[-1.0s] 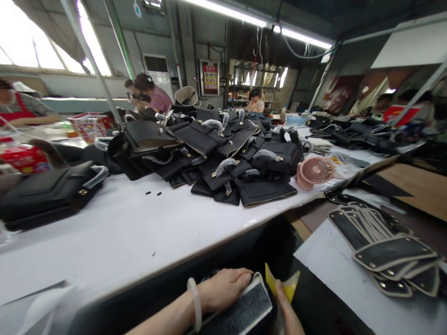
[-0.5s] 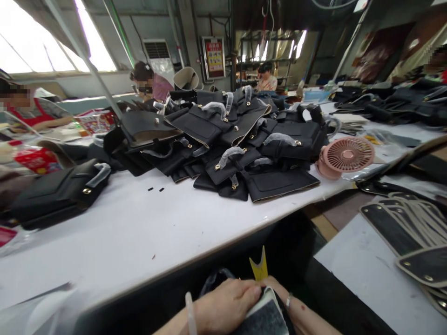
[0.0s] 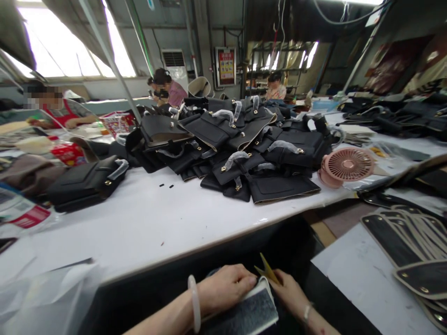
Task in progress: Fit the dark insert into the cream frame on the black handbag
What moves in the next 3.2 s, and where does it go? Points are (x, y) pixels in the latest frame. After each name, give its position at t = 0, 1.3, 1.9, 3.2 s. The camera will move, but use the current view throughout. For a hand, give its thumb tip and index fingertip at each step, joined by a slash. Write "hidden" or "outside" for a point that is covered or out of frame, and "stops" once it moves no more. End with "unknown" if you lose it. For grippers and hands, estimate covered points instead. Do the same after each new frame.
black handbag with cream-framed dark insert: (246, 314) (257, 307) (254, 317) (223, 334)
yellow plastic notched tool: (269, 271) (279, 284) (283, 299) (271, 268)
left hand: (255, 280)/(255, 301) (257, 279)/(255, 293) (259, 283)/(258, 294) (262, 283)/(269, 284)
right hand: (268, 272)/(274, 280) (253, 256)/(268, 265) (258, 261)/(272, 274) (257, 273)/(255, 262)

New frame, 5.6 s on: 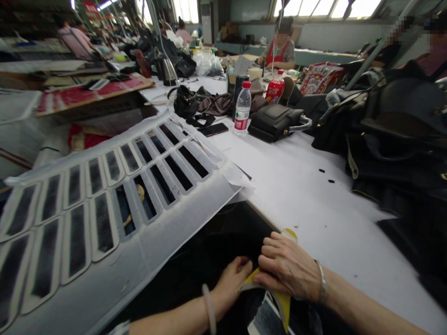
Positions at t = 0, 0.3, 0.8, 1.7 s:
black handbag with cream-framed dark insert: (265, 318) (269, 321) (271, 324) outside
yellow plastic notched tool: (279, 293) (281, 294) (283, 299) (293, 334)
left hand: (250, 256)/(252, 257) (271, 312)/(267, 291) (267, 302)/(271, 297) (265, 303)/(279, 301)
right hand: (253, 275)/(267, 273) (253, 273)/(267, 273) (253, 282)/(268, 278) (271, 303)/(284, 314)

